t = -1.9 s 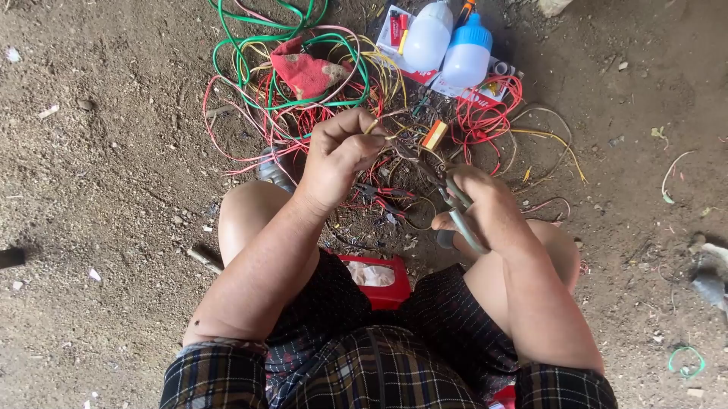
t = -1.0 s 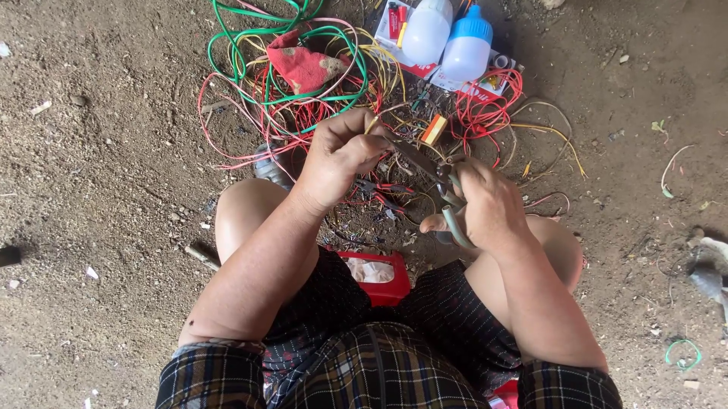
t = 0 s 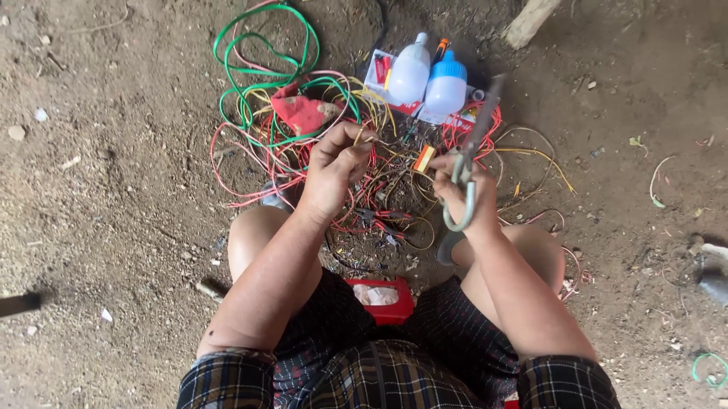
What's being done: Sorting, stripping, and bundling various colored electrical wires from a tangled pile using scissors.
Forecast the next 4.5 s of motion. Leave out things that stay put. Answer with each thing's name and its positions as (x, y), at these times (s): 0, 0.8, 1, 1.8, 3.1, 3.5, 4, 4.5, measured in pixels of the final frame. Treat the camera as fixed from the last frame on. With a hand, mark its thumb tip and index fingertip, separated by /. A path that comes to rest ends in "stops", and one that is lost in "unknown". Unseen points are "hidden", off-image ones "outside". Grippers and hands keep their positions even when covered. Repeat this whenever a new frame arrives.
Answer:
large metal scissors with gray-green handles: (468, 157) (478, 150) (499, 143) (494, 151) (432, 201) (438, 198) (436, 210) (408, 188)
thin tan-yellow wire: (363, 135) (420, 166) (418, 165) (403, 166) (395, 160) (395, 160) (356, 134) (350, 123)
left hand: (366, 149)/(375, 139) (419, 177)/(415, 183) (415, 174)/(414, 180) (400, 171)/(398, 169) (391, 168)/(389, 164) (392, 167)/(387, 166) (355, 141)/(352, 147) (349, 133)/(348, 123)
right hand: (431, 178)/(431, 164) (438, 167)/(436, 149) (446, 162)/(448, 141) (468, 146)/(461, 146) (433, 219)/(417, 215) (435, 208)/(420, 214) (450, 221)/(462, 217) (425, 193)/(421, 189)

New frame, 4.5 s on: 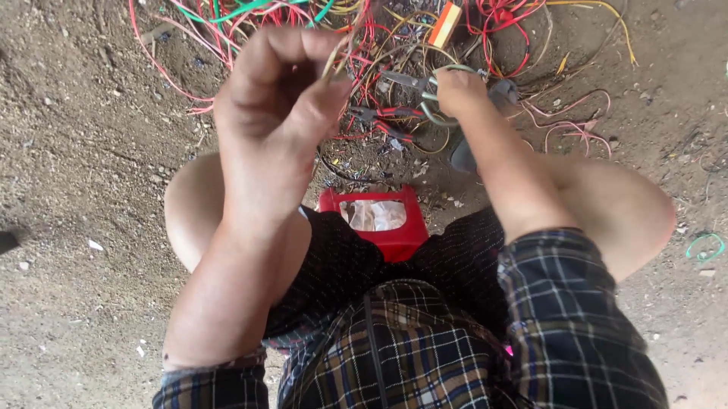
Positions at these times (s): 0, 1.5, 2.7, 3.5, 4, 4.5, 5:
large metal scissors with gray-green handles: (424, 87) (425, 106) stops
thin tan-yellow wire: (338, 55) (426, 89) (420, 102) (425, 111) (407, 118) (419, 114) (421, 112)
left hand: (339, 78)/(334, 57) (413, 101)/(415, 119) (418, 117)/(417, 112) (422, 123)/(419, 126) (407, 122)/(410, 132) stops
right hand: (448, 97)/(443, 89) (439, 88)/(430, 94) (449, 100)/(447, 82) (445, 109)/(439, 111) (480, 79)/(460, 125) (434, 112)/(428, 106) (446, 100)/(438, 111)

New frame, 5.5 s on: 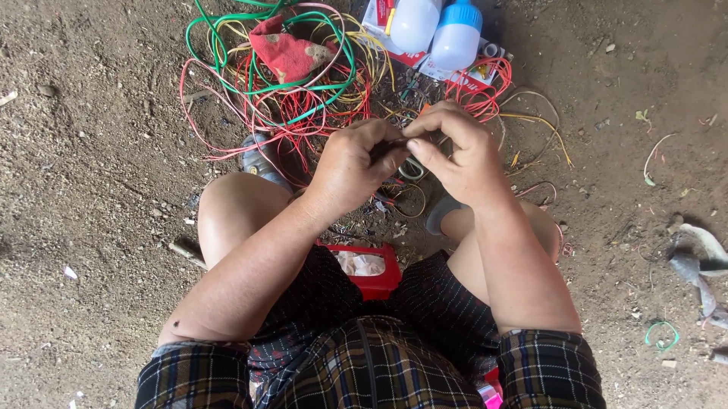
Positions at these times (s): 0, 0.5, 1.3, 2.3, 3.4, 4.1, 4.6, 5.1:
thin tan-yellow wire: (404, 140) (408, 139) (399, 139) (392, 135) (401, 138) (390, 144) (389, 143) (383, 143)
left hand: (402, 147)/(405, 143) (401, 140)/(409, 137) (395, 143)/(398, 143) (383, 141)/(385, 139) (396, 142)/(393, 142) (381, 147)/(389, 144) (381, 153)/(377, 147) (376, 153)/(374, 144)
right hand: (410, 139)/(406, 128) (421, 126)/(417, 133) (401, 142)/(403, 119) (402, 135)/(397, 120) (409, 135)/(410, 136) (400, 140)/(392, 134) (390, 142)/(401, 142) (391, 141)/(400, 138)

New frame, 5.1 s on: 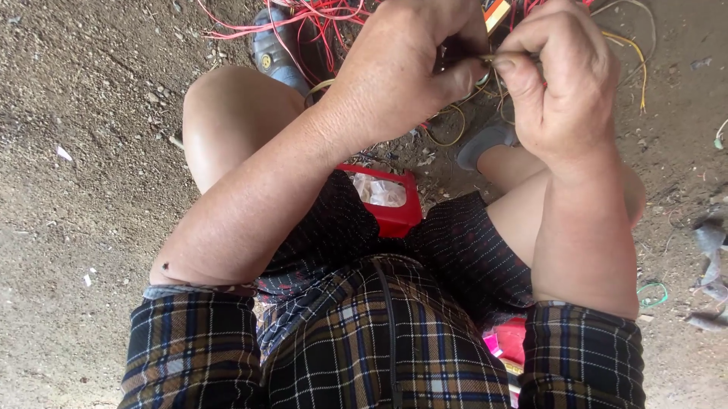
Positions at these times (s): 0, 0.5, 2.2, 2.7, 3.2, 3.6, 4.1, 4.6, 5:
thin tan-yellow wire: (489, 58) (488, 51) hidden hidden hidden outside outside outside outside
right hand: (511, 56)/(514, 52) (504, 48)/(508, 47) (601, 324)/(609, 309) (579, 302)/(581, 308) (555, 311)/(558, 313) (618, 219)/(632, 215) (472, 77)/(490, 71) (418, 103)/(425, 95) (424, 116)/(425, 107)

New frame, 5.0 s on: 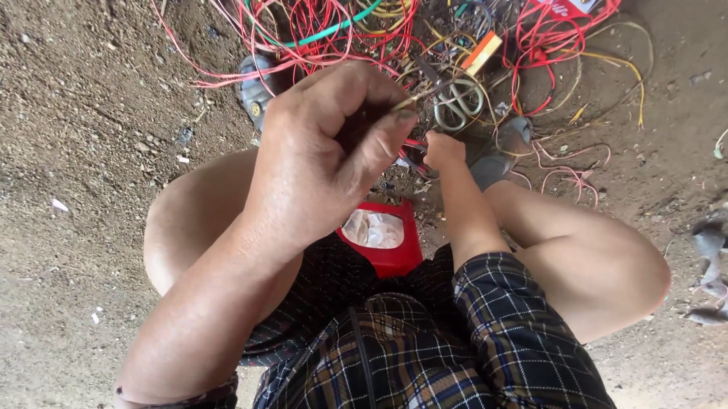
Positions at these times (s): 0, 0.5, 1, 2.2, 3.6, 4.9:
thin tan-yellow wire: (407, 102) (421, 125) (422, 135) (442, 127) (433, 77) (462, 118)
left hand: (406, 114)/(394, 120) (416, 134)/(412, 142) (416, 147)/(415, 153) (435, 132)/(434, 142) (437, 78)/(425, 89) (460, 127)/(453, 131)
right hand: (428, 158)/(428, 148) (440, 178)/(430, 164) (444, 172)/(431, 162) (445, 162)/(435, 160) (426, 109)/(424, 106) (457, 118)/(464, 100)

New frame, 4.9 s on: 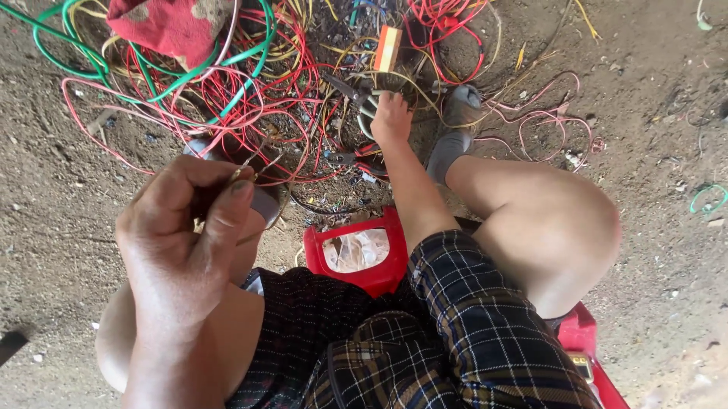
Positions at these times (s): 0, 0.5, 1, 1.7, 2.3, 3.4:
large metal scissors with gray-green handles: (362, 100) (362, 100) (370, 86) (348, 120) hidden hidden
thin tan-yellow wire: (239, 173) (239, 181) (234, 177) (105, 203) outside hidden
dirty red cloth: (171, 25) (171, 25) (171, 25) (171, 25) (171, 25) (356, 40)
left hand: (240, 182)/(237, 187) (238, 195)/(232, 194) (238, 192)/(230, 190) (115, 224)/(103, 218) outside (259, 333)/(274, 296)
right hand: (385, 116)/(385, 96) (386, 117)/(390, 100) (372, 113)/(387, 101) (360, 144)/(371, 130) (211, 60)/(190, 21) (316, 60)/outside

